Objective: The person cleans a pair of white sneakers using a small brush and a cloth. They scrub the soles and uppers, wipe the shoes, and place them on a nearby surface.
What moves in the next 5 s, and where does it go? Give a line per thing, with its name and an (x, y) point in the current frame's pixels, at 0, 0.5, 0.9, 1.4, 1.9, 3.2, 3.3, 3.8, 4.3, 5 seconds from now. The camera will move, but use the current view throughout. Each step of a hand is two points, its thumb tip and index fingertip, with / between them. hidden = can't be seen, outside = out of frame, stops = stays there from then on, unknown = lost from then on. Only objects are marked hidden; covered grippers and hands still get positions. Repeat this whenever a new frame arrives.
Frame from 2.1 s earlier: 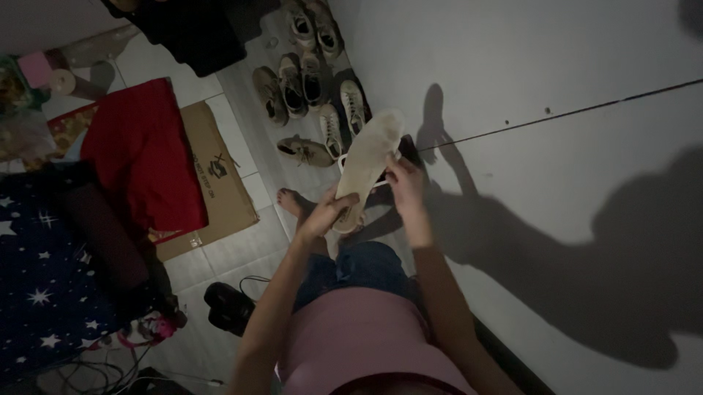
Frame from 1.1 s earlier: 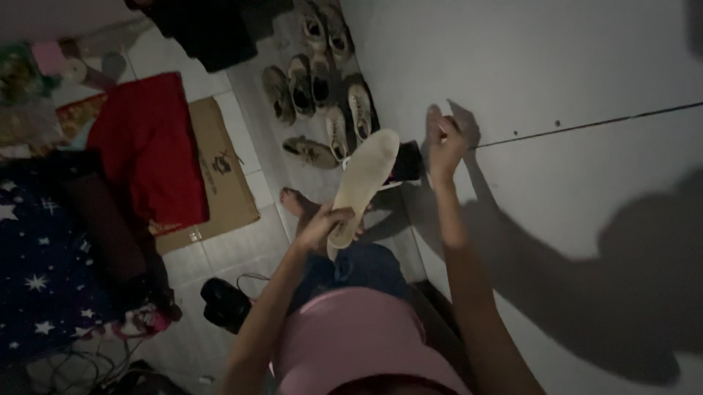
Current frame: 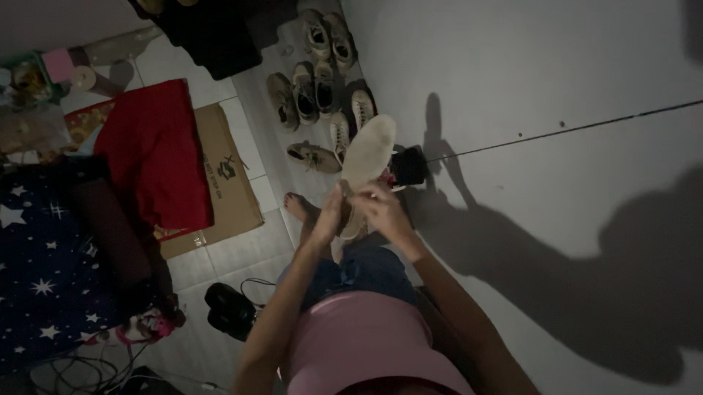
white insole with green heel pad: (364, 173) (351, 176) (354, 164) (358, 170) (342, 160) (352, 167) (354, 172) (353, 170) (345, 165) (348, 163)
small white wipe: (354, 193) (391, 166) (352, 204) (361, 188) (364, 207) (363, 193) (379, 181) (379, 172) (375, 180) (369, 195)
left hand: (338, 184)/(349, 189) (346, 201)/(346, 186) (326, 187)/(340, 183) (346, 189)/(354, 181) (342, 187)/(338, 177) (332, 182)/(357, 185) (337, 181)/(360, 187) (352, 189)/(361, 193) (345, 180)/(355, 181) (349, 179)/(363, 179)
right hand: (359, 200)/(358, 193) (402, 168)/(400, 166) (359, 208)/(358, 202) (381, 197)/(375, 185) (364, 212)/(366, 207) (370, 188)/(372, 183) (384, 178)/(385, 170) (373, 188)/(374, 181) (378, 182)/(379, 173) (377, 200)/(372, 194)

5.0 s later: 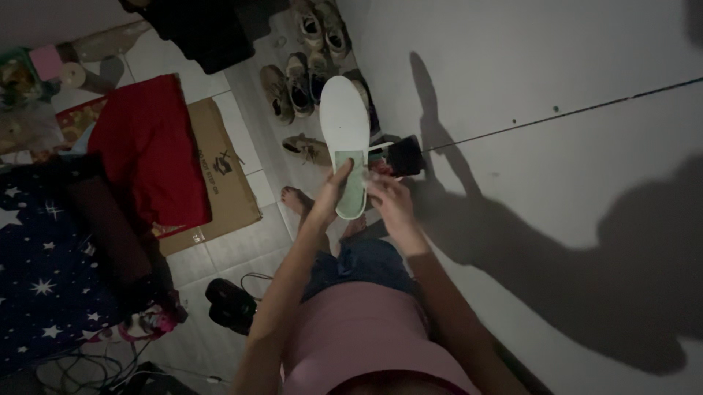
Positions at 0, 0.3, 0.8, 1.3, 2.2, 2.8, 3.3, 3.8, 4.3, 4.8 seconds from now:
white insole with green heel pad: (346, 146) (327, 141) (358, 157) (321, 160) (196, 75) outside outside stops
small white wipe: (368, 179) (375, 203) (350, 142) hidden hidden hidden hidden hidden hidden hidden
left hand: (347, 162)/(361, 162) (330, 163)/(337, 160) (354, 181)/(364, 171) (315, 192)/(308, 171) (166, 111)/(171, 112) (54, 24)/(84, 36) outside outside outside outside
right hand: (375, 183)/(371, 177) (383, 202)/(379, 196) (364, 140)/(354, 132) (388, 164)/(392, 126) (216, 89)/(222, 88) outside outside outside outside outside

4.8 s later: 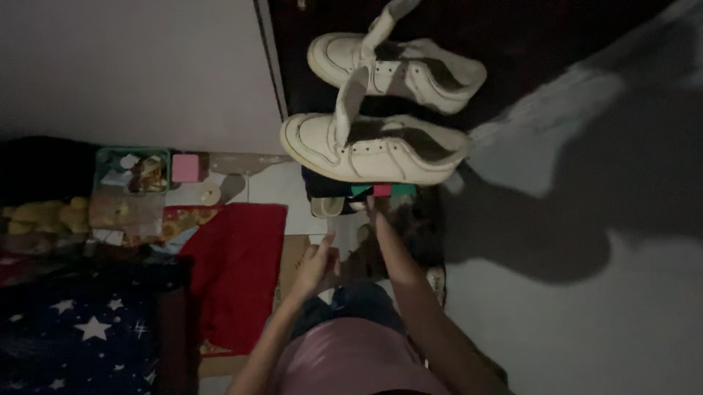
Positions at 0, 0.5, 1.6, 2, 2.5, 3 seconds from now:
white plastic bottle: (358, 205) (360, 208) (454, 218) (417, 310) (457, 391) outside
white laceless sneaker: (373, 149) (373, 149) (358, 175) (306, 225) (356, 286) (334, 296)
left hand: (330, 235)/(336, 267) (309, 235)/(320, 239) (372, 248)/(376, 226) (320, 262)/(340, 230) (337, 317)/(346, 301) (305, 313)/(332, 304)
right hand: (354, 191)/(363, 197) (361, 197)/(367, 195) (421, 206)/(437, 186) (385, 281)/(396, 271) (455, 317)/(432, 294) (367, 383)/(364, 371)

